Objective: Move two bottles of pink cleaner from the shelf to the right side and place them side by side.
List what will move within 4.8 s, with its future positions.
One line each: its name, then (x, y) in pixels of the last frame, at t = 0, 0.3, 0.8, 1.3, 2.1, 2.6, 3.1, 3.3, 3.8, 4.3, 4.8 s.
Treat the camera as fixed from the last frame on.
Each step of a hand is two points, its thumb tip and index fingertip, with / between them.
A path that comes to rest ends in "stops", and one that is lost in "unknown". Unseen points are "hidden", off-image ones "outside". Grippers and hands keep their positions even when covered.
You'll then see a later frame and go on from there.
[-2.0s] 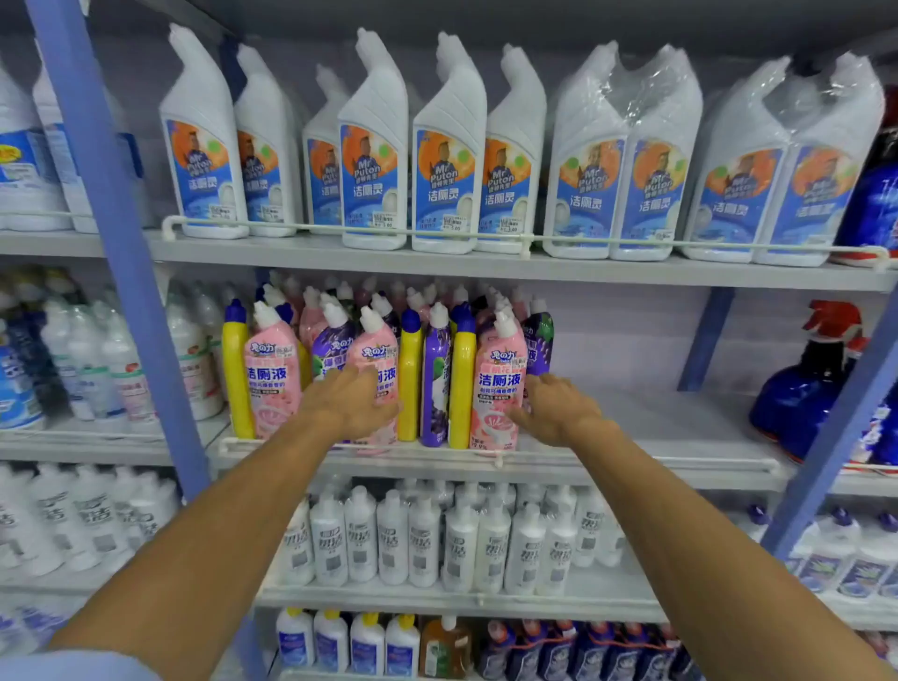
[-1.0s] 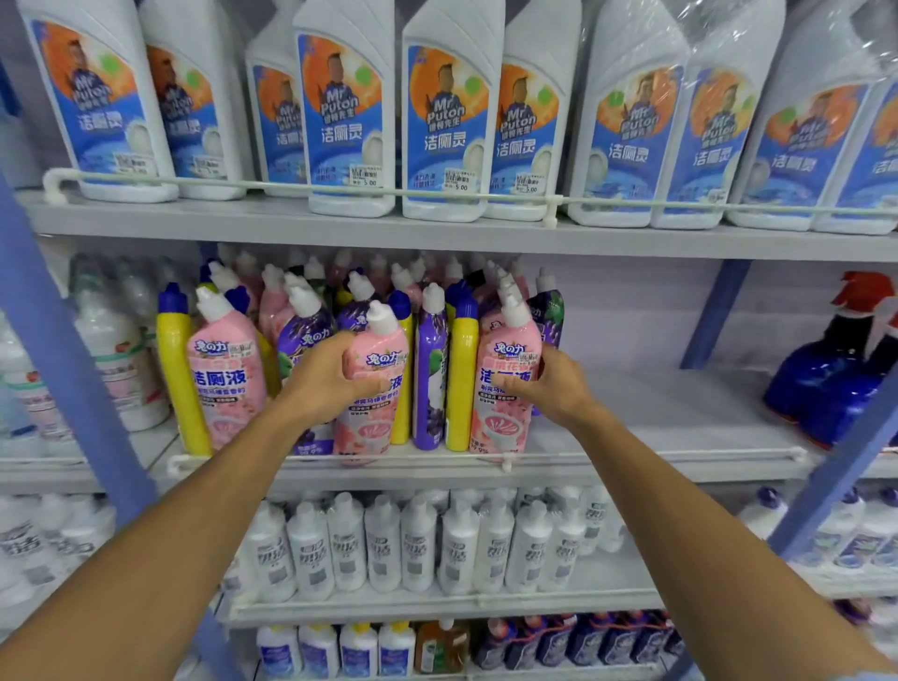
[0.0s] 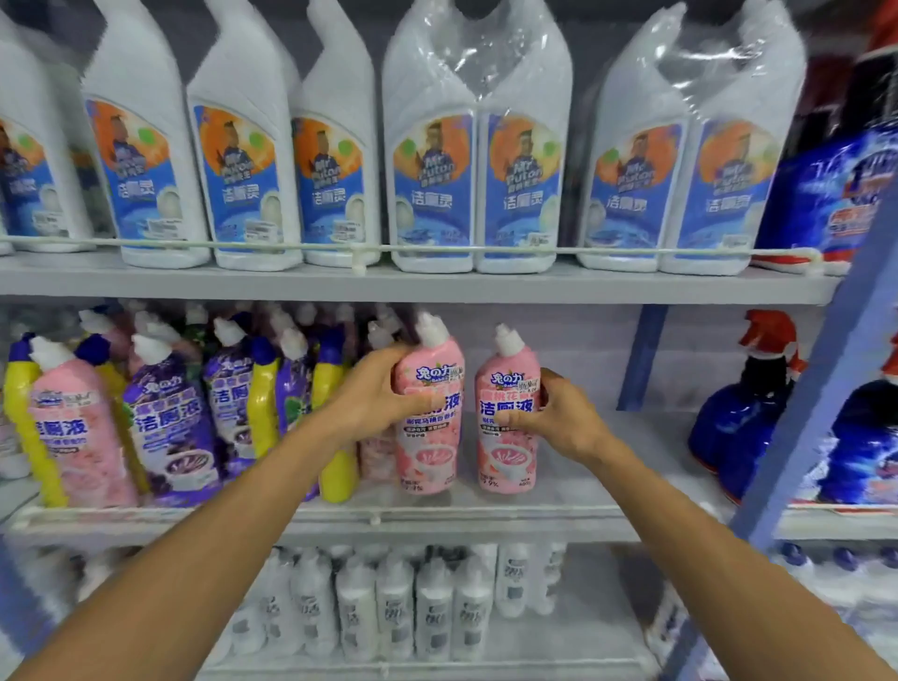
pink cleaner bottle: (429, 410) (521, 427) (533, 424) (555, 402) (564, 376) (561, 374) (562, 373) (560, 371) (562, 365) stops
pink cleaner bottle: (508, 414) (582, 424) (598, 416) (616, 404) (619, 378) (618, 373) (613, 373) (612, 371) (613, 363) stops
left hand: (445, 406)/(433, 371) (534, 425)/(516, 394) (525, 484)/(518, 454) (545, 461)/(539, 435) (563, 433)/(548, 417) (557, 434)/(547, 413) (567, 423)/(548, 412) (564, 422)/(551, 408) (566, 414)/(554, 401) stops
right hand: (494, 422)/(513, 393) (575, 432)/(583, 403) (589, 459)/(595, 429) (601, 452)/(618, 427) (590, 426)/(610, 412) (602, 423)/(622, 407) (592, 420)/(612, 409) (591, 416)/(611, 405) (594, 405)/(612, 396) stops

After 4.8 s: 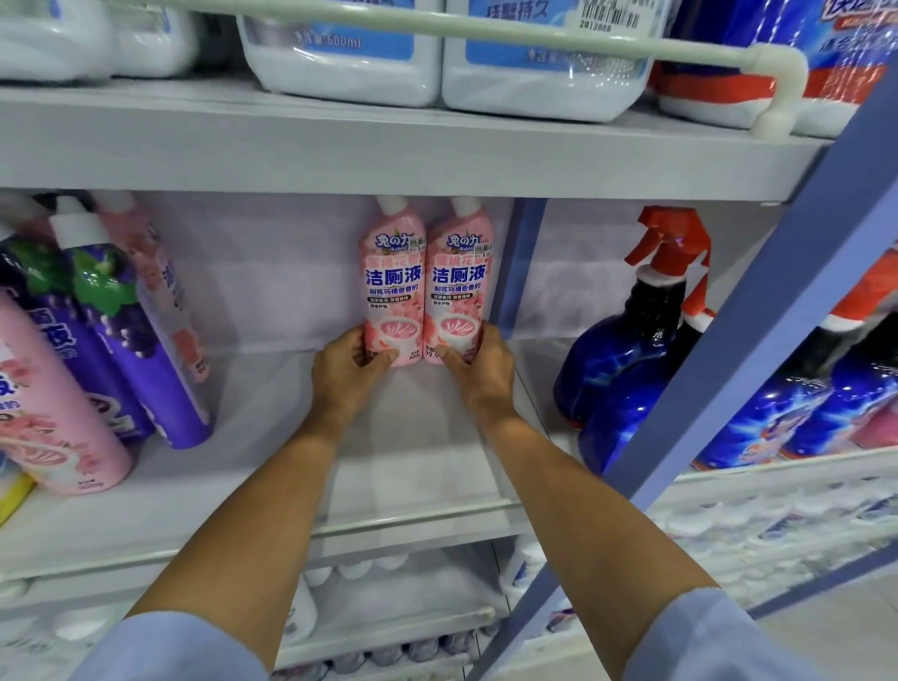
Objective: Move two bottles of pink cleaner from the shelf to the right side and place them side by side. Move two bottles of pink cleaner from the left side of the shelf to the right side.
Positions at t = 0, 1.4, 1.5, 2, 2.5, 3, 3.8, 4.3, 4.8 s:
pink cleaner bottle: (459, 282) (439, 298) stops
pink cleaner bottle: (42, 400) (42, 400) (42, 400) (42, 400) (42, 400) (42, 400) (33, 380) (7, 381) (70, 402)
left hand: (398, 354)/(385, 335) outside unknown
right hand: (438, 347)/(465, 328) outside outside outside outside outside outside outside outside/(41, 303)

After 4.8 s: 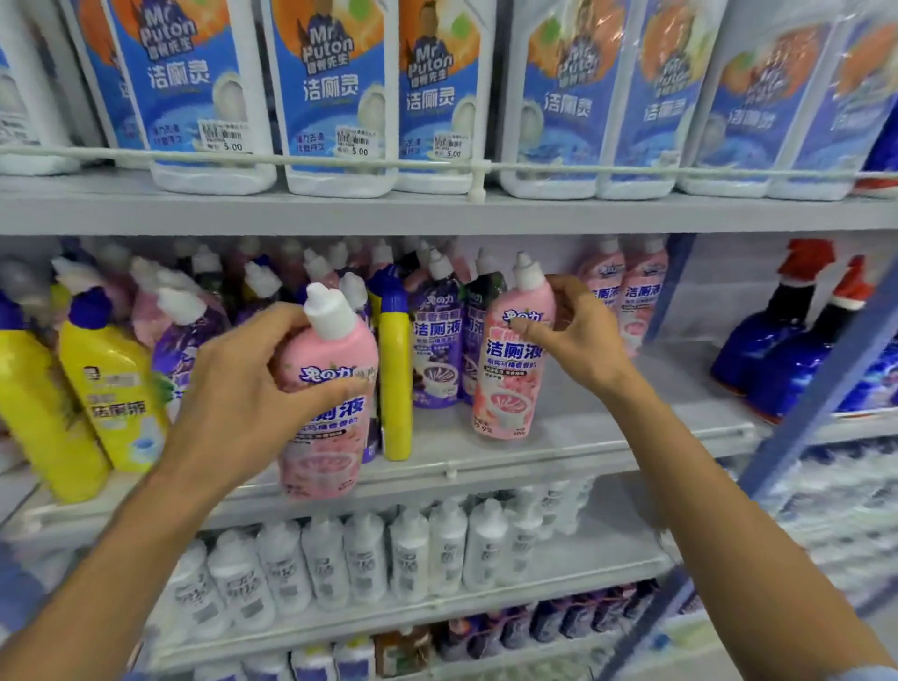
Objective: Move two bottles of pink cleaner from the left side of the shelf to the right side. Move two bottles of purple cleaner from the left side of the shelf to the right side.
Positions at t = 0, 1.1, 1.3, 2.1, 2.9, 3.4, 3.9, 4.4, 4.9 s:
pink cleaner bottle: (326, 397) (597, 356) (597, 356) (615, 343) (601, 312) (600, 312) (611, 305) (604, 317) (604, 317)
pink cleaner bottle: (514, 351) (674, 349) (679, 349) (681, 341) (649, 309) (647, 309) (653, 302) (652, 310) (652, 310)
left hand: (369, 391)/(335, 329) (627, 399)/(593, 369) (626, 401)/(593, 369) (639, 384)/(607, 369) (619, 348)/(591, 344) (615, 354)/(589, 348) (621, 361)/(595, 352) (611, 472)/(555, 437) (369, 577)/(290, 515)
right hand: (511, 326)/(537, 293) (661, 387)/(670, 357) (673, 387)/(676, 356) (661, 385)/(684, 362) (636, 355)/(656, 335) (632, 355)/(651, 345) (644, 361)/(656, 355) (662, 456)/(656, 405) (433, 538)/(428, 451)

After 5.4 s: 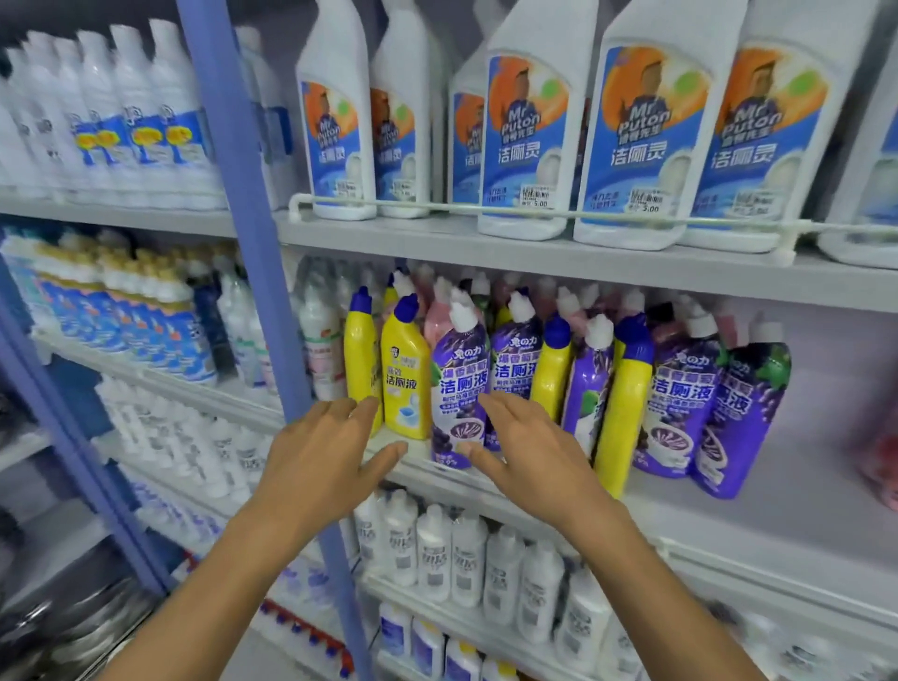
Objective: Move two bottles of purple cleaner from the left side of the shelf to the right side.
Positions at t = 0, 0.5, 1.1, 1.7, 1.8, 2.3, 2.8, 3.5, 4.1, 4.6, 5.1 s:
purple cleaner bottle: (460, 389) (460, 389) (461, 386) (482, 384) (502, 376) (597, 433) (655, 437) (820, 480) (891, 474) outside outside
yellow cleaner bottle with blue cap: (623, 414) (623, 414) (621, 421) (668, 441) (686, 446) (689, 431) (703, 432) (766, 416) stops
purple cleaner bottle: (588, 390) (588, 390) (588, 390) (588, 390) (588, 390) (588, 390) (588, 390) (588, 390) (593, 410) (696, 410) (874, 480)
left hand: (405, 442)/(371, 415) (462, 373)/(440, 339) (476, 373)/(457, 332) (502, 377)/(489, 333) (521, 370)/(508, 319) (620, 421)/(609, 359) (670, 426)/(660, 372) (731, 416)/(706, 382) (611, 384)/(583, 368) (696, 397)/(709, 344) (871, 452)/(868, 397)
right hand: (464, 440)/(483, 389) (566, 409)/(595, 363) (606, 392)/(635, 381) (665, 417)/(691, 410) (684, 421)/(701, 408) (678, 415)/(701, 397) (697, 407)/(707, 387) (866, 429)/(845, 402) (894, 440)/outside outside outside

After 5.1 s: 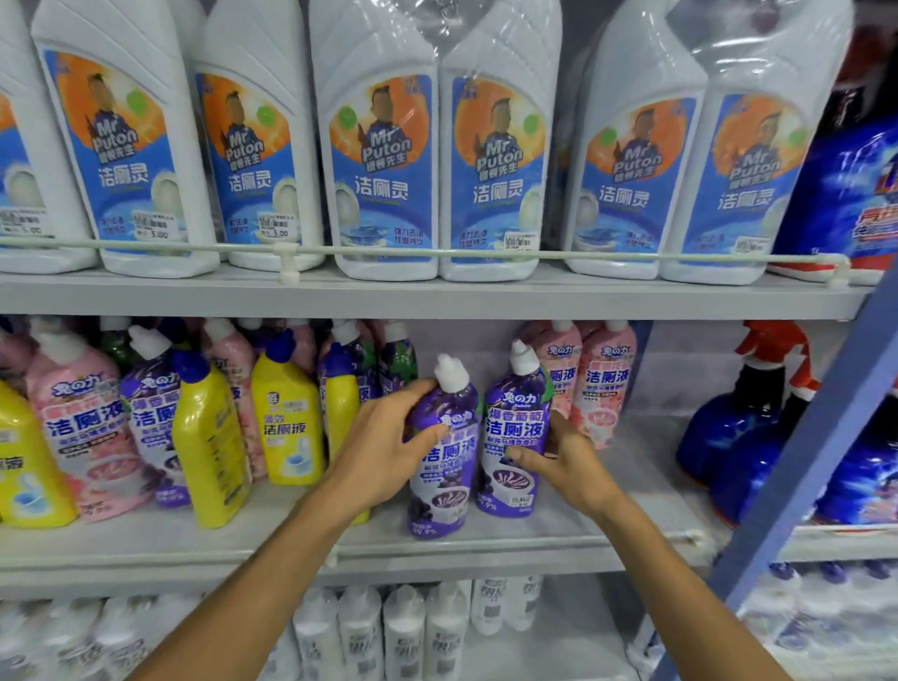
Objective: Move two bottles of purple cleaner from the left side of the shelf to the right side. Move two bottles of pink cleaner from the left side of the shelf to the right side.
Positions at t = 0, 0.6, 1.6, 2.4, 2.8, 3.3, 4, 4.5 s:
purple cleaner bottle: (514, 433) (475, 423) (432, 426) (392, 431) stops
purple cleaner bottle: (443, 449) (417, 433) (378, 440) (331, 443) (325, 444) (322, 425) stops
left hand: (442, 427)/(440, 381) (428, 431)/(390, 419) (386, 439)/(351, 422) (342, 441)/(303, 433) (333, 459)/(300, 444) (50, 663)/(92, 563) outside (28, 337)/(37, 334)
right hand: (508, 455)/(520, 422) (467, 440)/(488, 417) (416, 441)/(451, 427) (373, 446)/(412, 438) (377, 466)/(409, 443) (109, 630)/(198, 534) (22, 384)/(62, 351) (53, 360)/(83, 340)

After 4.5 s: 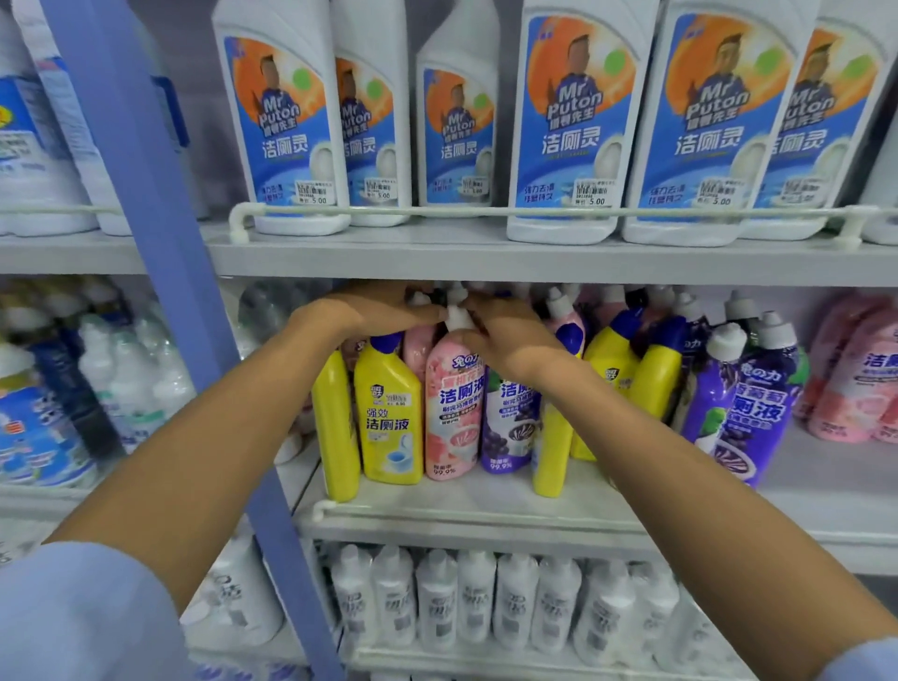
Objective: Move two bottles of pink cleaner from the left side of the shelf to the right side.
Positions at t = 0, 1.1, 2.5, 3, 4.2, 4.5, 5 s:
pink cleaner bottle: (455, 397) (505, 424) (559, 437) (643, 421) outside outside outside
pink cleaner bottle: (420, 344) (437, 380) (480, 426) (543, 414) (856, 431) (821, 428) (876, 410)
left hand: (449, 310)/(432, 308) (448, 316)/(457, 305) (489, 450)/(474, 412) (561, 465)/(545, 414) outside outside/(865, 457) outside
right hand: (453, 332)/(458, 315) (503, 354)/(518, 340) (543, 448)/(573, 409) (633, 460)/(671, 414) outside outside outside

